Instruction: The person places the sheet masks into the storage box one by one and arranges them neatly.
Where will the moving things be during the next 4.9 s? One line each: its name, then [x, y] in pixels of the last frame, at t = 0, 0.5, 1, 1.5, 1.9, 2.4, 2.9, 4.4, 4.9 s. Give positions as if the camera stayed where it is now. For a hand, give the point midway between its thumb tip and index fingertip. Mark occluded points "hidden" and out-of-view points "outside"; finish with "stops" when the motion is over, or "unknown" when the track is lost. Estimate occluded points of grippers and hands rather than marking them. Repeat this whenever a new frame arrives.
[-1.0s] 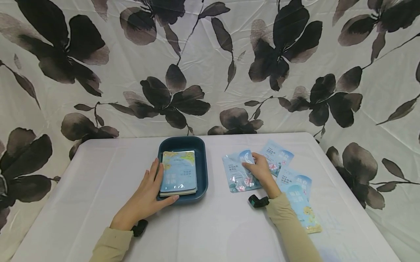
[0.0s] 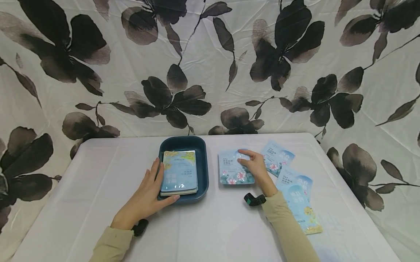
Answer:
blue sheet mask packet with pink flowers: [236, 167] [228, 159] [210, 153] [192, 157] [179, 166] [178, 170] stops
right hand: [231, 154] [224, 146] [206, 141] [192, 145] [182, 154] [177, 162] [177, 164] [189, 145] [225, 134]

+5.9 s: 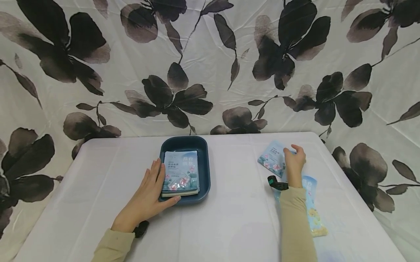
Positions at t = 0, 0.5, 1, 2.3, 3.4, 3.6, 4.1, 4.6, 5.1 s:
blue sheet mask packet with pink flowers: [276, 158] [275, 159] [265, 158] [250, 160] [237, 159] [236, 158] [230, 152] [210, 154] [197, 163]
right hand: [281, 145] [270, 151] [259, 150] [247, 152] [240, 149] [238, 147] [233, 141] [218, 143] [203, 150]

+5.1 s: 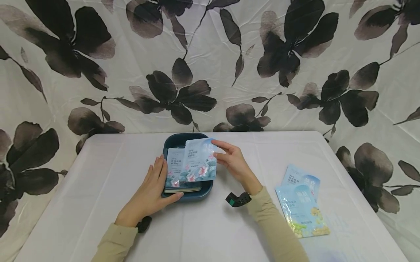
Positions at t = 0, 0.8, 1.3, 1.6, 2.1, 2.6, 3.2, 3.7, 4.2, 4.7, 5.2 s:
blue sheet mask packet with pink flowers: [200, 160] [183, 166] stops
right hand: [207, 147] [185, 153] [181, 155] [182, 155] [186, 154] [219, 153] [274, 163] [303, 174] [292, 187] [289, 192] [287, 193]

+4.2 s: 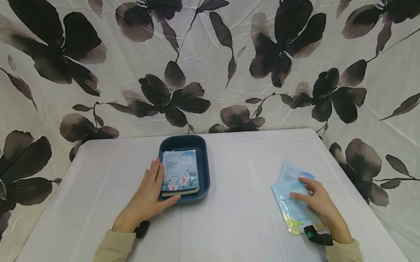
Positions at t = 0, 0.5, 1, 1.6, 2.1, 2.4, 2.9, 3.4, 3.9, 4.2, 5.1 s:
blue sheet mask packet with yellow flowers: [297, 207] [296, 208] [294, 209] [294, 209] [292, 207] [288, 206] [279, 206] [271, 206] [259, 204] [250, 204] [238, 183]
right hand: [288, 185] [285, 190] [283, 191] [281, 192] [279, 194] [277, 194] [270, 193] [264, 191] [256, 193] [250, 194] [240, 172]

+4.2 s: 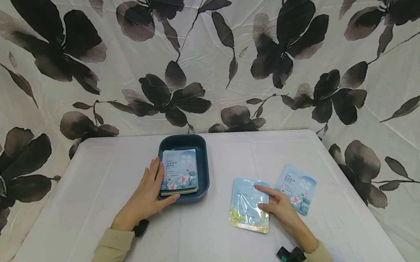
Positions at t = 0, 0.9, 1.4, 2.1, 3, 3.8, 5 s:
blue sheet mask packet with yellow flowers: [249, 205] [238, 184] [225, 171] [202, 161] [178, 166] stops
right hand: [249, 195] [239, 172] [227, 160] [201, 150] [177, 151] [171, 164] [184, 155]

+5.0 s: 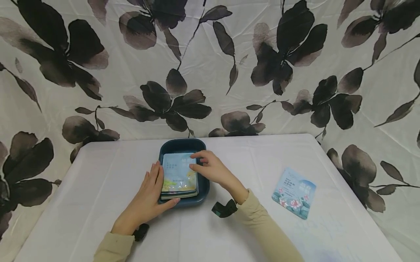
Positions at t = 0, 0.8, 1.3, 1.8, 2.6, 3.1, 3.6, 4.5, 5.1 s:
blue sheet mask packet with pink flowers: [294, 194] [294, 194] [294, 194] [294, 194] [294, 194] [293, 194] [291, 196] [286, 196] [284, 198]
right hand: [185, 161] [245, 160] [289, 163] [304, 176] [290, 185] [289, 185] [284, 187] stops

